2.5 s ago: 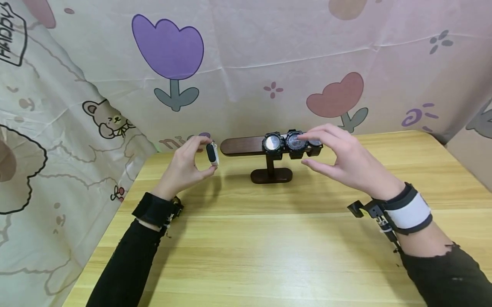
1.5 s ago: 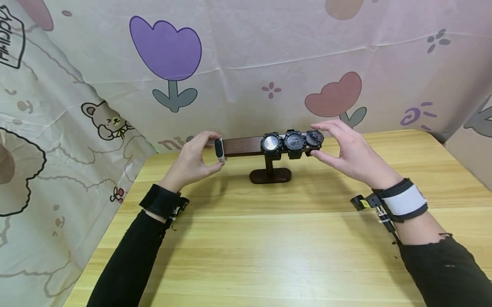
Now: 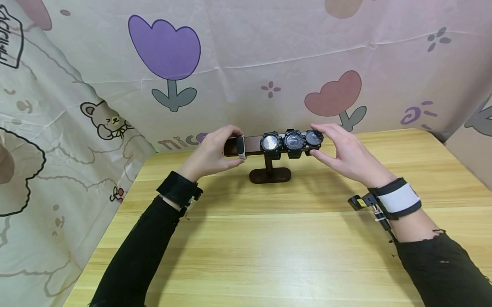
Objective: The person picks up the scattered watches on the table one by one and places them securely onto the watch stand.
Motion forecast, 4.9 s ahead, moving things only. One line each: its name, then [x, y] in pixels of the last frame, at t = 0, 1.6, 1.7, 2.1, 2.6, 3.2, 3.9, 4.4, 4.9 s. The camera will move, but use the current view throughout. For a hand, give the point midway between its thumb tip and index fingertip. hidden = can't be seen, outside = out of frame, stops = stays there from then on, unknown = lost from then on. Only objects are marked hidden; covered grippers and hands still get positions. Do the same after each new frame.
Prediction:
slim fitness watch with light gray strap: [241, 147] [255, 146] stops
left hand: [245, 148] [260, 148] [260, 148] [261, 148] [262, 148] [260, 147] [247, 143] [235, 147] [227, 159]

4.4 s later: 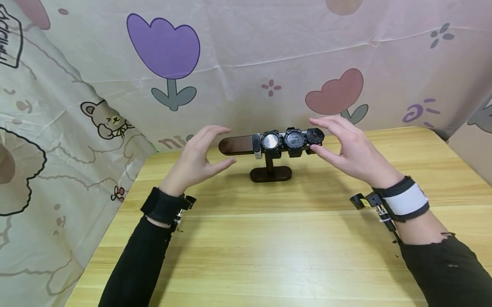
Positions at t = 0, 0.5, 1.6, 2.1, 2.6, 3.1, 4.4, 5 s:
left hand: [235, 146] [227, 158] [199, 170] [173, 184] [172, 195] [175, 201] [176, 195] [175, 203]
right hand: [317, 135] [312, 140] [288, 169] [278, 181] [275, 185] stops

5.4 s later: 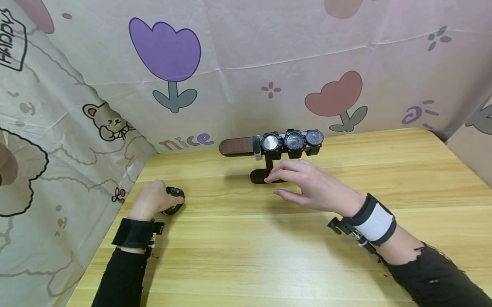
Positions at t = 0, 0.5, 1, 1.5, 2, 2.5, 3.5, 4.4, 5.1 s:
black round sports watch: [174, 199] [177, 179] [181, 169] [185, 165] [190, 166] [194, 165] [206, 152] [218, 147] [227, 147]
left hand: [175, 204] [178, 185] [183, 170] [187, 167] [192, 168] [197, 166] [210, 154] [223, 149] [233, 149]
right hand: [275, 189] [275, 189] [275, 189] [276, 189] [279, 181] [292, 161] [319, 138] stops

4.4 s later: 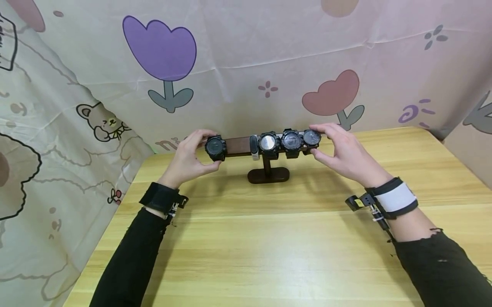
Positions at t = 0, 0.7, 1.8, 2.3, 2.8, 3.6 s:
black round sports watch: [214, 148] [224, 147] [236, 147] [237, 147] [237, 147] hidden
left hand: [220, 149] [229, 149] [241, 150] stops

